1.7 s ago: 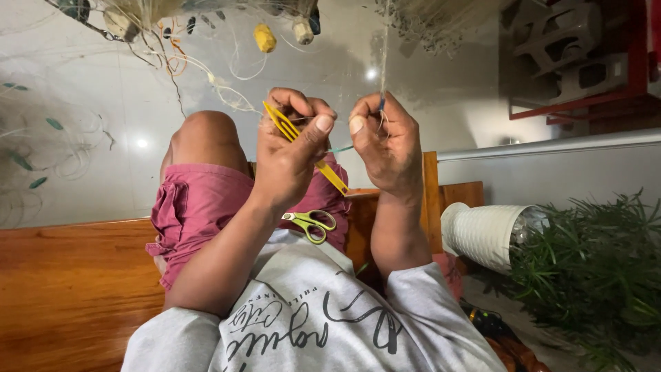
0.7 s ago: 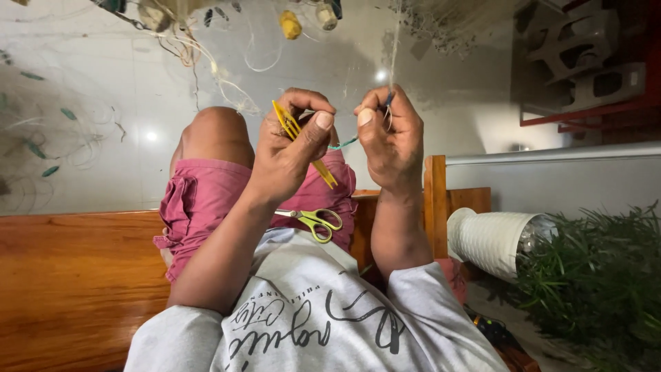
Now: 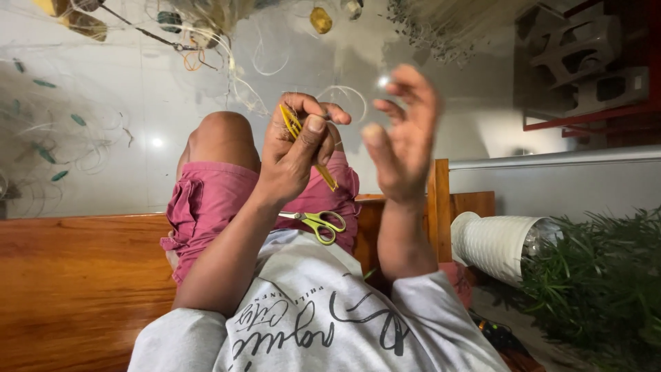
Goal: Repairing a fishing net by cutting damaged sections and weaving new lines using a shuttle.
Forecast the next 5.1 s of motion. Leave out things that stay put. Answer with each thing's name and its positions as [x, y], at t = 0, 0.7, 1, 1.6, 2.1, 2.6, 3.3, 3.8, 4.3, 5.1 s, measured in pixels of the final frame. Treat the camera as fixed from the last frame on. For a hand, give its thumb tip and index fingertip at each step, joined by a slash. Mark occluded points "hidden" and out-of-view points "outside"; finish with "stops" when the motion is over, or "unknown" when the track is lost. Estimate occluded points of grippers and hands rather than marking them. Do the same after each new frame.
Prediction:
yellow netting shuttle: [307, 145] [271, 136] [236, 131] [191, 144] [193, 146] [197, 146] [197, 149] [229, 138] [225, 137] [222, 140]
green-handled scissors: [315, 222] [309, 220] [315, 216] [281, 192] [275, 192] [278, 191] [285, 189] [299, 177] [296, 183] [295, 187]
fishing net with looped cord: [341, 106] [299, 96] [264, 91] [231, 95] [229, 95] [233, 95] [232, 90] [260, 86] [264, 90] [258, 95]
left hand: [317, 118]/[318, 117] [281, 114]/[286, 111] [240, 108]/[245, 107] [206, 126]/[208, 126] [207, 129]/[209, 127] [208, 131]/[211, 127] [205, 130]/[207, 131] [279, 114]/[270, 98] [236, 107]/[235, 102] [245, 122]/[242, 121]
right hand: [371, 128]/[396, 82] [321, 237]/[314, 214] [336, 226]/[320, 205] [303, 230]/[261, 195] [301, 228]/[255, 200] [305, 224]/[259, 200] [312, 223]/[268, 199] [313, 216]/[275, 181] [310, 222]/[278, 196] [313, 224]/[289, 204]

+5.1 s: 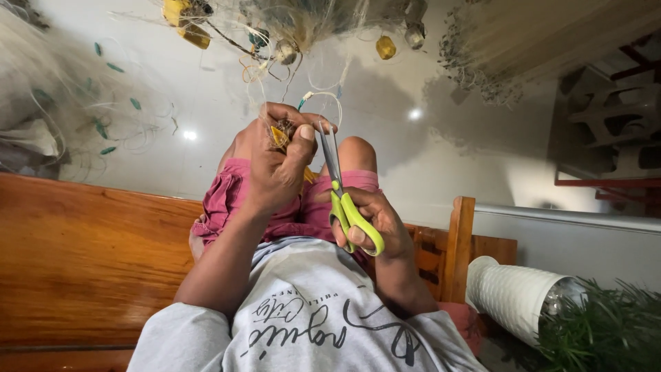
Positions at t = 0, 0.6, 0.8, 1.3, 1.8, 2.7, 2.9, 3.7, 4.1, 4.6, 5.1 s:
left hand: [308, 130]/[305, 129] [310, 132]/[303, 127] [309, 133]/[304, 127] [312, 134]/[305, 128] [312, 139]/[304, 134] [331, 135]/[329, 127] [316, 130]/[320, 130] [304, 124]/[307, 126] [308, 137]/[311, 141] [303, 132]/[310, 136] [308, 137]/[310, 140]
right hand: [349, 235]/[328, 213] [356, 233]/[326, 203] [357, 234]/[326, 203] [358, 235]/[322, 201] [360, 238]/[323, 207] [354, 237]/[330, 191] [352, 237]/[326, 195] [351, 238]/[326, 190] [354, 236]/[323, 199] stops

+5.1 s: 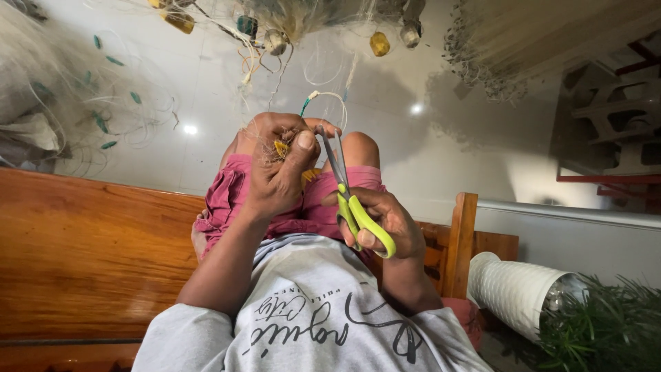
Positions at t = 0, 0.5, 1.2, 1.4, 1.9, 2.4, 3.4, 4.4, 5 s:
yellow netting shuttle: [284, 151] [285, 152] [309, 141] [296, 143] [293, 140] [303, 150] [321, 139] [304, 140] [295, 148]
green-handled scissors: [349, 199] [344, 206] [364, 191] [353, 202] [306, 233] [315, 234] stops
fishing net with looped cord: [327, 109] [332, 114] [358, 112] [345, 104] [337, 101] [348, 114] [369, 119] [352, 118] [342, 121]
left hand: [311, 133]/[313, 136] [305, 134]/[307, 137] [357, 130]/[361, 127] [314, 111]/[317, 116] [315, 113]/[310, 109] [335, 131]/[329, 127] [363, 128]/[365, 114] [339, 130]/[328, 131] [305, 119]/[299, 125]
right hand: [362, 235]/[327, 200] [338, 241]/[326, 191] [357, 229]/[342, 174] [348, 237]/[338, 192] [324, 238]/[306, 228] [360, 135]/[360, 120] [381, 125]/[378, 123] [366, 133]/[363, 130] [397, 68]/[395, 72]

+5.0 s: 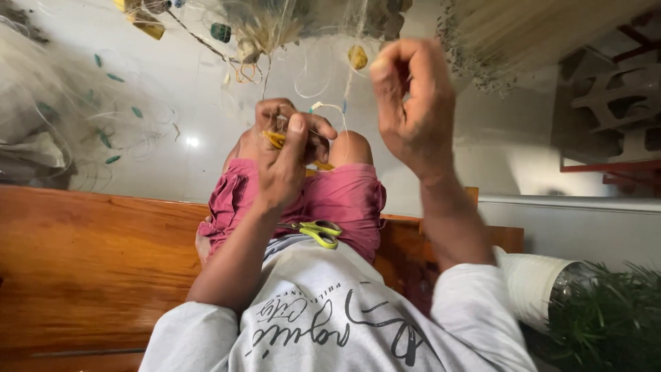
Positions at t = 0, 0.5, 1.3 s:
yellow netting shuttle: [289, 147] [307, 143] [353, 125]
fishing net with looped cord: [333, 118] [392, 99] [445, 104]
left hand: [297, 118]/[292, 124] [330, 115]/[320, 118] [395, 106]/[397, 104]
right hand: [381, 63]/[381, 68] [380, 112]/[375, 108] [427, 111]/[425, 109]

